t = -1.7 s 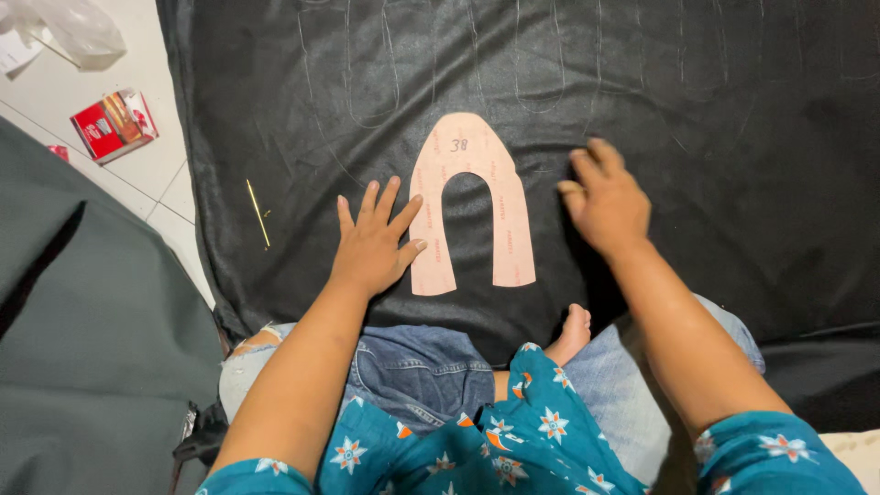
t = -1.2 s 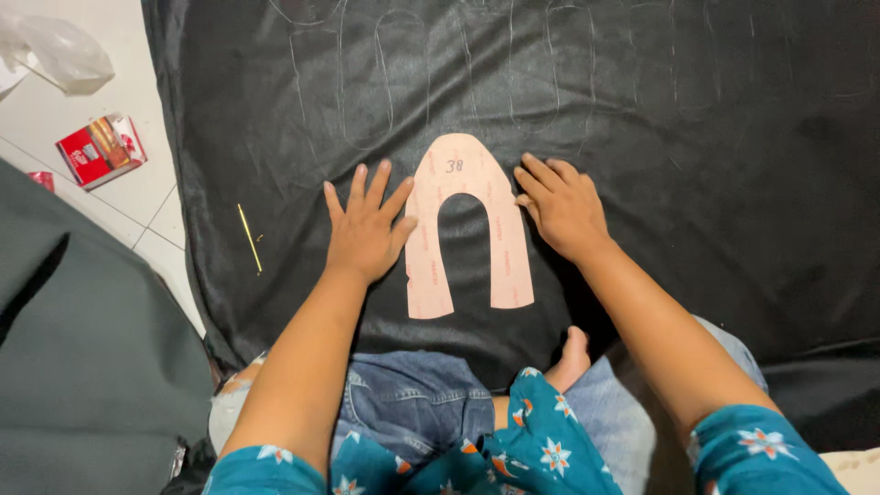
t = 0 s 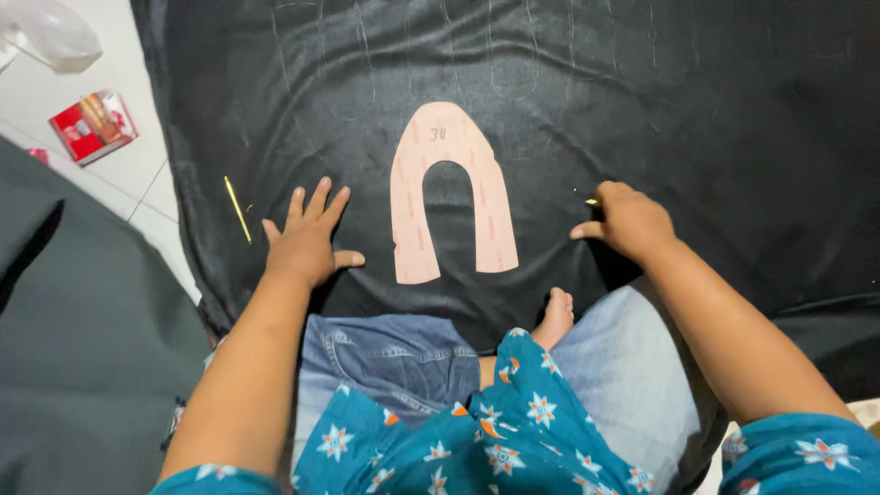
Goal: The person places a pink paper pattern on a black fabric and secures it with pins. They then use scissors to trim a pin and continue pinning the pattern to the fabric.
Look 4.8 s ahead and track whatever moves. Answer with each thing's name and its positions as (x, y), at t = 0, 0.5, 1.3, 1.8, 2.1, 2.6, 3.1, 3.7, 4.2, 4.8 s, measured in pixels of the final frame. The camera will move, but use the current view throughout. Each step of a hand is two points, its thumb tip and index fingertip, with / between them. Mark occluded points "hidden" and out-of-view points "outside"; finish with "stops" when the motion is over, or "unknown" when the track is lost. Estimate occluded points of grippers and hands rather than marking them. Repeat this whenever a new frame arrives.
thin gold marking pen: (593, 202) (547, 241) (512, 219) (511, 210) (512, 210) hidden hidden hidden hidden (507, 206)
left hand: (362, 267)/(346, 188) (415, 311)/(406, 296) (404, 268)/(392, 232) (396, 245)/(382, 205) (395, 243)/(385, 205) (387, 230)/(376, 213) (422, 250)/(383, 232) (414, 242)/(386, 228) (414, 245)/(385, 230) (413, 249)/(399, 197)
right hand: (572, 233)/(600, 202) (538, 263)/(556, 244) (503, 242)/(504, 195) (499, 249)/(501, 190) (498, 249)/(501, 191) (498, 242)/(498, 195) (488, 245)/(505, 198) (490, 242)/(503, 202) (490, 244)/(504, 203) (492, 244)/(503, 194)

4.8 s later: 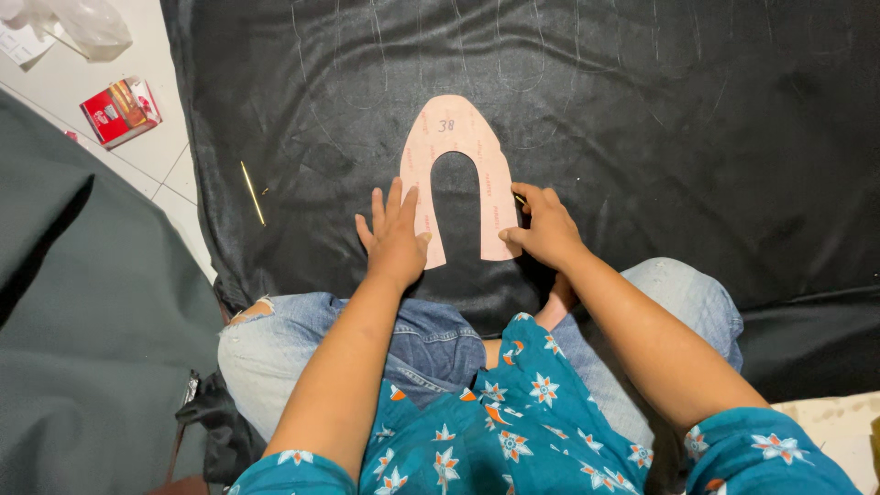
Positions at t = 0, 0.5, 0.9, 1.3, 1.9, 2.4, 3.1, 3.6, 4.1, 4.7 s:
thin gold marking pen: (520, 199) (508, 167) (512, 169) (511, 173) (510, 172) (512, 173) (453, 196) (404, 215) (405, 194) (412, 186)
left hand: (427, 240)/(415, 189) (425, 242)/(417, 193) (424, 244)/(415, 193) (421, 239)/(413, 192) (417, 237)/(415, 194) (433, 234)/(431, 202) (477, 266)/(448, 211) (481, 265)/(468, 256) (477, 265)/(466, 257) (473, 248)/(461, 238)
right hand: (505, 237)/(515, 188) (490, 199)/(505, 154) (494, 202)/(506, 157) (516, 220)/(503, 159) (517, 219)/(503, 159) (519, 220)/(504, 158) (465, 170)/(458, 168) (405, 217)/(406, 215) (414, 199)/(403, 194) (410, 196)/(411, 197)

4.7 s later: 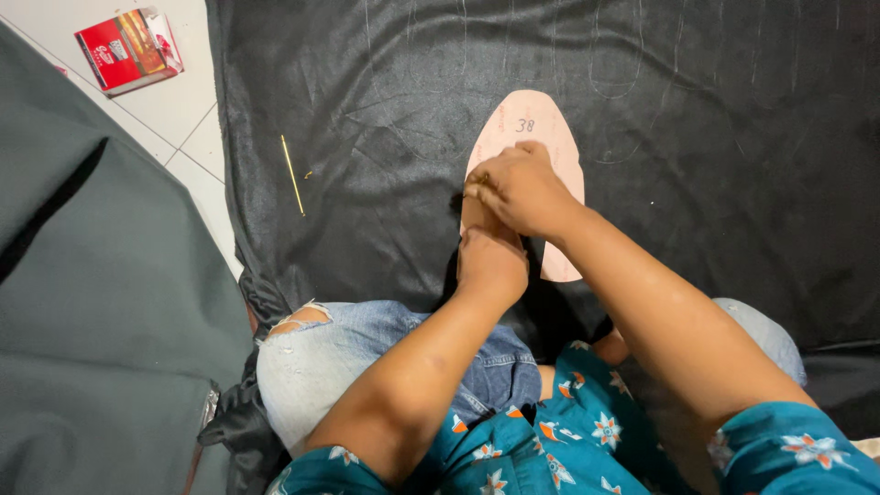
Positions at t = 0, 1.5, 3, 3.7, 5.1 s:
thin gold marking pen: (477, 182) (523, 87) (534, 88) (576, 114) (607, 231)
left hand: (522, 253)/(506, 239) (520, 228)/(479, 170) (520, 227)/(479, 169) (522, 227)/(482, 168) (516, 228)/(494, 182)
right hand: (474, 193)/(473, 193) (516, 90)/(518, 89) (534, 87)/(534, 84) (581, 111)/(578, 111) (609, 232)/(605, 226)

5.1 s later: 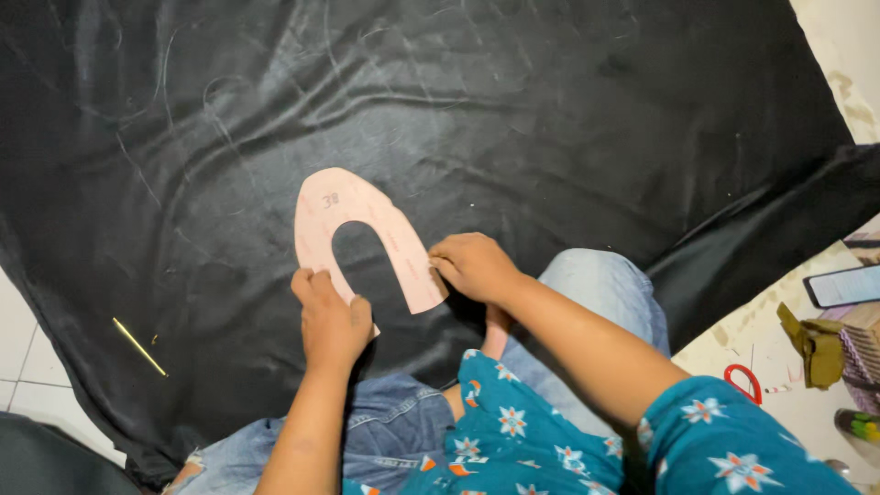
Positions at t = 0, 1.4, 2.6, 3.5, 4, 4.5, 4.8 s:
thin gold marking pen: (433, 261) (431, 270) (444, 299) (449, 305) (448, 307) (434, 319) (439, 314)
left hand: (360, 298)/(323, 270) (414, 325)/(344, 302) (413, 325)/(336, 297) (410, 326)/(340, 304) (411, 326)/(338, 301) (360, 332)/(328, 295) (349, 326)/(329, 292)
right hand: (433, 263)/(432, 257) (432, 275)/(425, 269) (446, 298)/(442, 294) (457, 303)/(450, 298) (453, 306)/(448, 300) (440, 321)/(431, 313) (450, 316)/(440, 309)

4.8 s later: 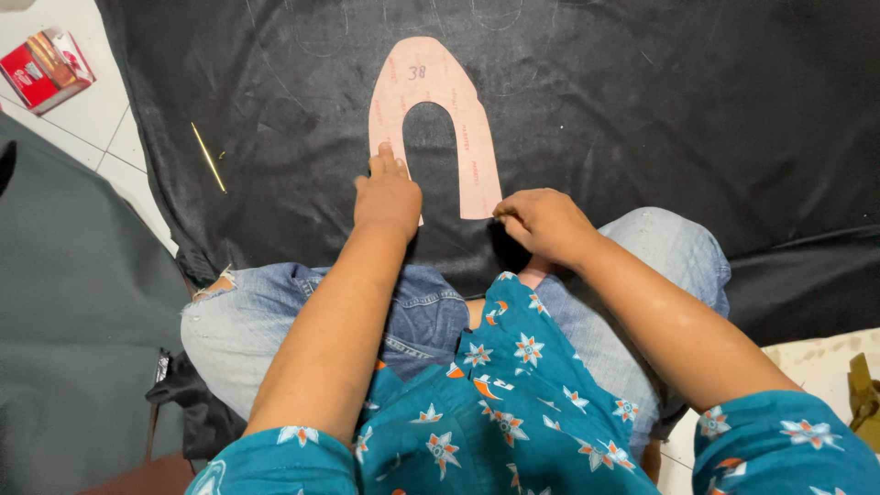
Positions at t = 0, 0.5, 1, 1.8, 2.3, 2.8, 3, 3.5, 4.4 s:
thin gold marking pen: (496, 216) (481, 219) (477, 218) (507, 211) (469, 220) (467, 206) (469, 215) (465, 163) (464, 116)
right hand: (507, 221)/(499, 212) (490, 223)/(483, 214) (484, 222)/(479, 216) (514, 211)/(510, 205) (482, 223)/(473, 215) (473, 209)/(470, 203) (474, 215)/(469, 210) (472, 163)/(466, 155) (463, 117)/(464, 115)

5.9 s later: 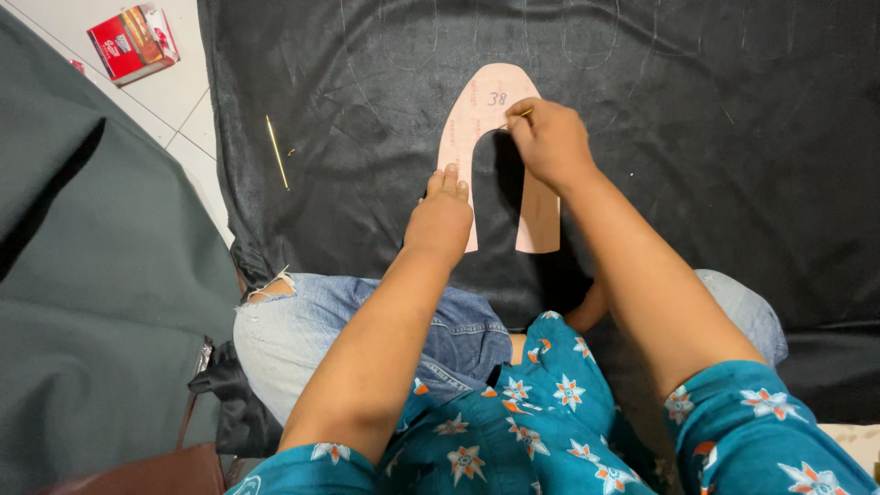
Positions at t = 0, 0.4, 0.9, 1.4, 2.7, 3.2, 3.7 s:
thin gold marking pen: (520, 115) (520, 122) (477, 165) (500, 128) (480, 223) (480, 247) (476, 216)
left hand: (455, 216)/(463, 180) (456, 214)/(463, 180) (455, 210)/(460, 180) (452, 211)/(460, 180) (455, 239)/(462, 180) (454, 241)/(461, 184) (453, 226)/(463, 179)
right hand: (512, 117)/(513, 113) (518, 118)/(520, 112) (480, 167)/(477, 160) (500, 132)/(498, 122) (490, 241)/(480, 231) (494, 268)/(483, 257) (483, 222)/(480, 213)

